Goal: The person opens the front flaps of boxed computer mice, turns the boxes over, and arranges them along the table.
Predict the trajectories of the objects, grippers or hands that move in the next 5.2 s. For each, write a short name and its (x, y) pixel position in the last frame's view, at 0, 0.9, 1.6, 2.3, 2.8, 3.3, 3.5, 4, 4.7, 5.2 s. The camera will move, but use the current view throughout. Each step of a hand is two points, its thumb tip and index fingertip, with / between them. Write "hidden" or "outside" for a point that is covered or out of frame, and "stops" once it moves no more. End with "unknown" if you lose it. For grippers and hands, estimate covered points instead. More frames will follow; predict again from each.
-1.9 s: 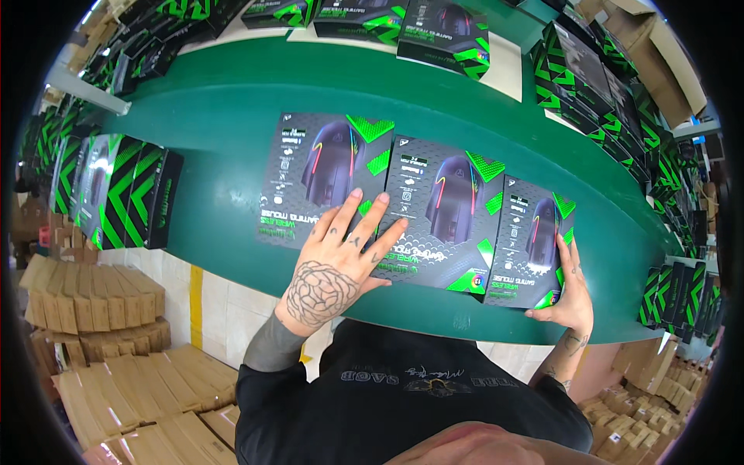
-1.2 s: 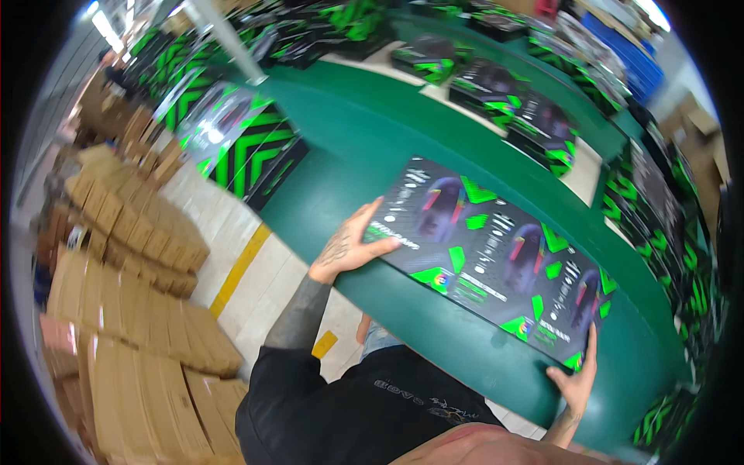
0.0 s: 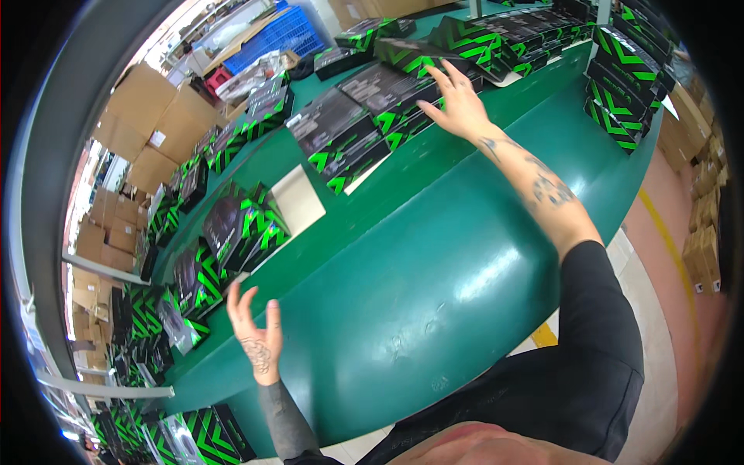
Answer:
black and green mouse box: (329, 126) (325, 132) (316, 166) (285, 327) (313, 385) (294, 346) (297, 334) (283, 361) stops
black and green mouse box: (384, 93) (388, 93) (390, 120) (369, 298) (383, 323) (378, 311) (374, 318) (369, 312) (284, 447) (364, 326)
black and green mouse box: (421, 60) (439, 66) (445, 85) (456, 222) (490, 236) (453, 238) (472, 261) (459, 247) (473, 278) (474, 237)
black and green mouse box: (355, 169) (348, 175) (345, 223) (339, 380) stops
black and green mouse box: (409, 126) (407, 132) (419, 169) (423, 342) stops
black and green mouse box: hidden (456, 96) (476, 120) (498, 281) stops
left hand: (271, 304)/(253, 290) (288, 162)/(292, 164) (272, 191)/(294, 186) (271, 357)/(268, 342) (310, 418)/(278, 379) (334, 384)/(301, 354) (382, 358)/(338, 320) (327, 369)/(300, 350) (387, 389)/(372, 380) (389, 399)/(364, 386)
right hand: (425, 105)/(430, 69) (472, 77)/(481, 85) (476, 66)/(471, 79) (479, 204)/(480, 190) (557, 176)/(518, 171) (481, 258)/(467, 176) (409, 285)/(358, 200) (383, 218)/(362, 194) (391, 327)/(331, 260) (482, 169)/(459, 144)

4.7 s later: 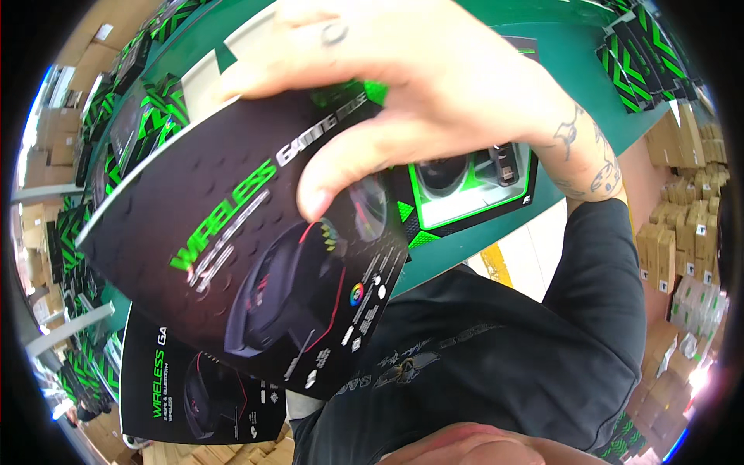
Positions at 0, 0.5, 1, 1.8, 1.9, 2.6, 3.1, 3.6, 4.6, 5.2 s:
black and green mouse box: (203, 256) (203, 256) (222, 262) (239, 244) (244, 243) (268, 256) (260, 242) (138, 167) (176, 89) (176, 89)
black and green mouse box: (203, 384) (297, 210) (309, 193) (318, 176) (322, 177) (316, 177) (316, 177) (249, 59) (241, 44) (241, 44)
black and green mouse box: (465, 163) (458, 120) (438, 135) (448, 128) (463, 119) (502, 99) (479, 106) outside (319, 0) (319, 0)
black and green mouse box: (271, 276) (271, 276) (271, 276) (271, 276) (271, 276) (271, 276) (271, 276) (271, 276) (235, 258) (207, 254)
black and green mouse box: (307, 195) (307, 195) (307, 195) (307, 195) (307, 195) (307, 195) (307, 195) (307, 195) (307, 195) (288, 206)
black and green mouse box: (435, 133) (435, 133) (435, 133) (435, 133) (435, 133) (435, 133) (435, 133) (435, 133) (435, 133) (381, 165)
left hand: (325, 293)/(308, 281) (328, 306)/(298, 289) (260, 327)/(188, 279) (267, 321)/(191, 275) (268, 322)/(191, 274) (235, 345)/(207, 335) (273, 320)/(221, 287) (168, 231)/(113, 222) (218, 311)/(197, 282) (303, 291)/(252, 241)
right hand: (344, 211)/(250, 76) (495, 42)/(466, 15) (471, 37)/(429, 38) (403, 97)/(379, 116) (369, 130)/(350, 150) (398, 110)/(384, 122) (502, 76)/(491, 50) outside (519, 74)/(493, 68) (386, 156)/(395, 108)

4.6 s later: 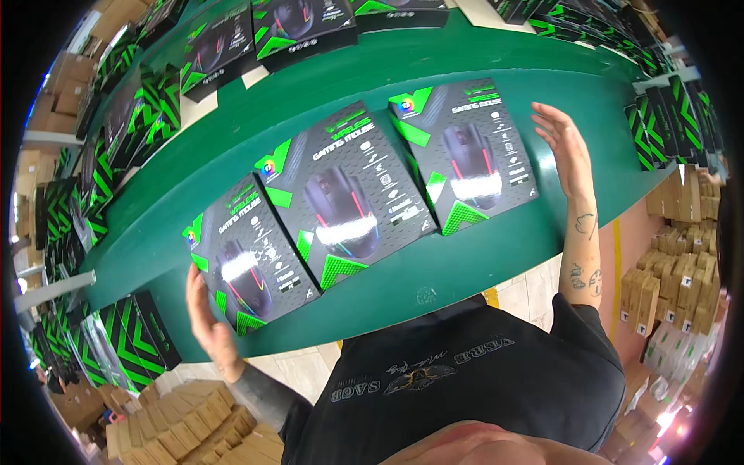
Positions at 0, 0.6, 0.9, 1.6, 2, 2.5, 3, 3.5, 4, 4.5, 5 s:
black and green mouse box: (248, 256) (221, 248) (224, 233) (227, 242) (228, 248) (228, 248) (228, 248) (228, 248) (221, 258) (235, 257) (231, 247)
black and green mouse box: (345, 192) (328, 210) (325, 208) (347, 208) (351, 208) (370, 210) (225, 245) (236, 349) (332, 204) (344, 198) (359, 194)
black and green mouse box: (467, 155) (417, 180) (425, 180) (432, 160) (424, 159) (461, 180) (488, 168) (496, 197) (464, 139) (457, 147) (474, 136)
left hand: (224, 313)/(199, 276) (319, 299)/(275, 241) (324, 268)/(279, 216) (302, 258)/(263, 227) (297, 262)/(267, 237) (308, 262)/(285, 240) (294, 283)/(284, 264) (303, 314)/(290, 293) (339, 315)/(307, 260) (279, 308)/(203, 271) (249, 302)/(205, 276)
right hand: (568, 122)/(543, 110) (442, 177)/(451, 129) (447, 170)/(451, 126) (464, 106)/(468, 59) (466, 103)/(452, 93) (483, 109)/(421, 74) (386, 155)/(358, 109) (443, 219)/(393, 151) (474, 110)/(473, 70) (487, 88)/(476, 66) unknown

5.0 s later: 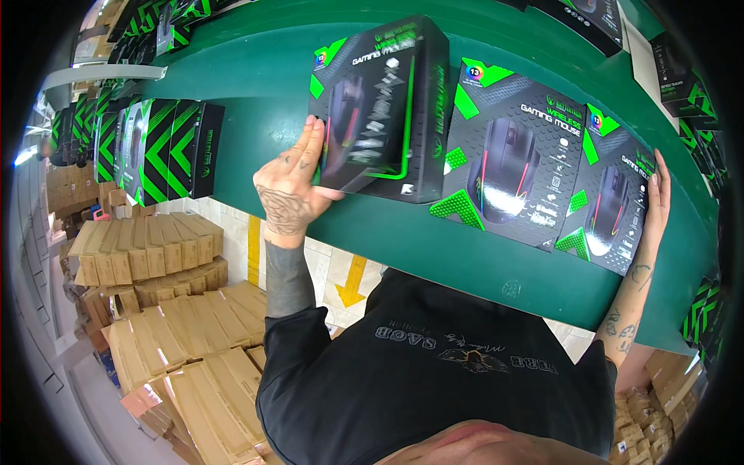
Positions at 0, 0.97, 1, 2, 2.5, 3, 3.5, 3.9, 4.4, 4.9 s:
black and green mouse box: (378, 110) (352, 130) (357, 128) outside outside stops
black and green mouse box: (514, 157) (514, 157) (514, 157) outside outside stops
black and green mouse box: (616, 194) (624, 193) (625, 195) outside outside stops
black and green mouse box: (646, 42) (646, 42) (646, 42) (646, 42) (646, 42) (618, 22) (588, 52) (586, 53) (427, 88) (528, 101)
left hand: (351, 176)/(319, 120) (268, 208)/(249, 191) (273, 205)/(253, 188) (159, 7)/(156, 5) (362, 48)/(345, 23) (377, 51)/(363, 27) (463, 97)/(450, 49) (626, 82)/(593, 29) (431, 28)/(417, 5) (472, 44)/(459, 17)

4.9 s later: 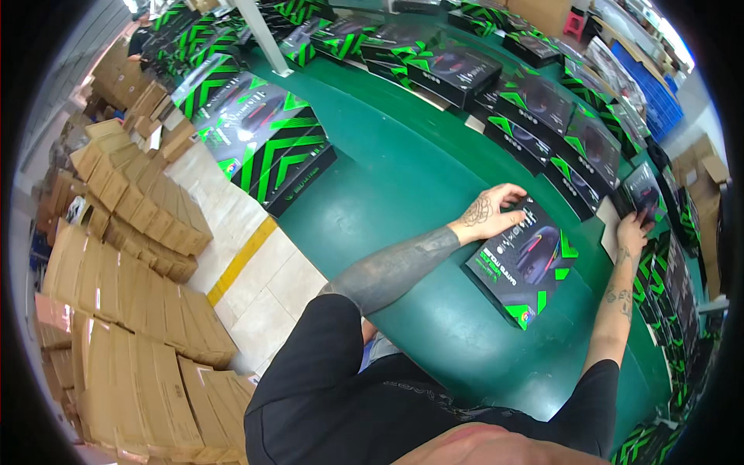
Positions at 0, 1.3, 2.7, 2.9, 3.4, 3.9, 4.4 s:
black and green mouse box: (523, 262) (525, 246) (474, 263) (477, 262) (486, 266) (494, 265) (518, 207)
black and green mouse box: (642, 195) (584, 342) (528, 342) (528, 342) (528, 342) (540, 336) (509, 327)
left hand: (520, 216)/(520, 192) (524, 206)/(524, 180) (437, 310)/(438, 256) (444, 303)/(439, 253) (498, 396)/(553, 356) (506, 362)/(506, 297) (452, 331)/(456, 311)
right hand: (627, 213)/(634, 208) (602, 324)/(597, 293) (581, 283)/(571, 286) (587, 287)/(576, 290) (596, 297)/(571, 293) (626, 303)/(600, 281) (614, 329)/(594, 297)

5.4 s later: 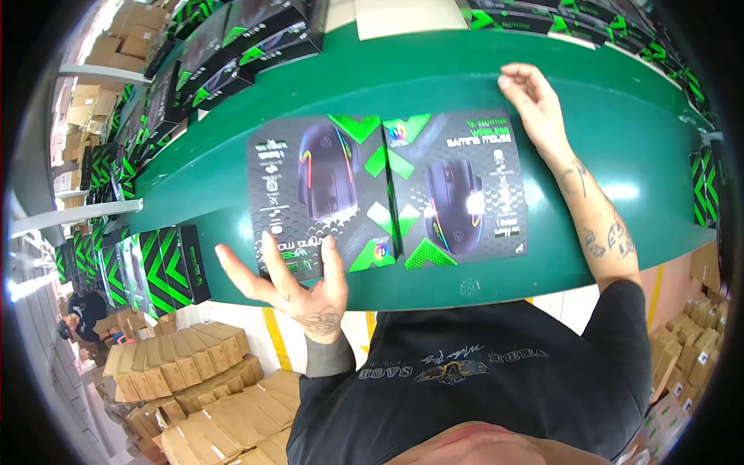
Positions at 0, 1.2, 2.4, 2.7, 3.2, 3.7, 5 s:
left hand: (326, 238)/(264, 229) (190, 457)/(159, 450) (151, 456)/(172, 441) outside/(206, 451) outside outside (131, 411)/(177, 391)
right hand: (502, 82)/(503, 72) (396, 112)/(376, 85) (260, 184)/(288, 205) (250, 356)/(265, 326) (254, 406)/(266, 378) (284, 418)/(283, 393) (444, 90)/(443, 88)

